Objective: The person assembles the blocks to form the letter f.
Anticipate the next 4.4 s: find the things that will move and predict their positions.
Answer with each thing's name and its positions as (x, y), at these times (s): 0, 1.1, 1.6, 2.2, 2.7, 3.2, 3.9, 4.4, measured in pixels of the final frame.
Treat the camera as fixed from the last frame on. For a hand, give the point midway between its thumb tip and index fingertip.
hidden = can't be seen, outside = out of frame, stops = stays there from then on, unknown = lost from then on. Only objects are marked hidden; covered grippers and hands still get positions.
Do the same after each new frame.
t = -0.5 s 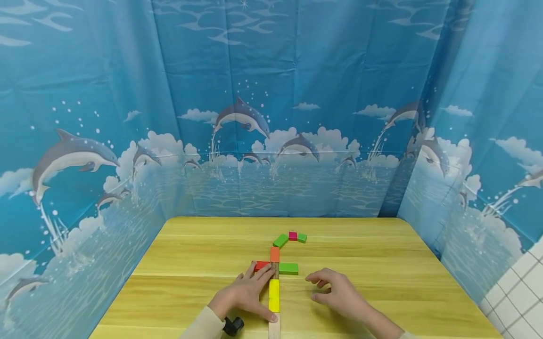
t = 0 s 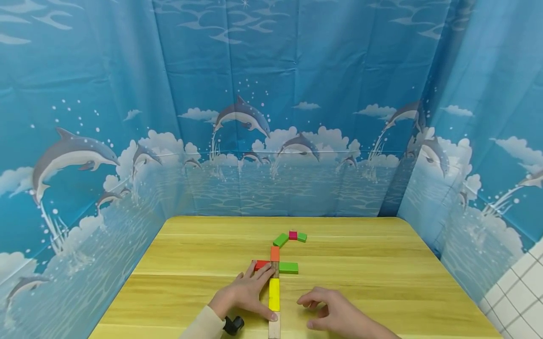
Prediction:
small green cube block: hidden hidden (311, 338) (311, 321) (313, 298) (314, 274) (315, 251) (314, 245)
right hand: (311, 313) outside outside (316, 322) (316, 299) (318, 274) (320, 252) (320, 245)

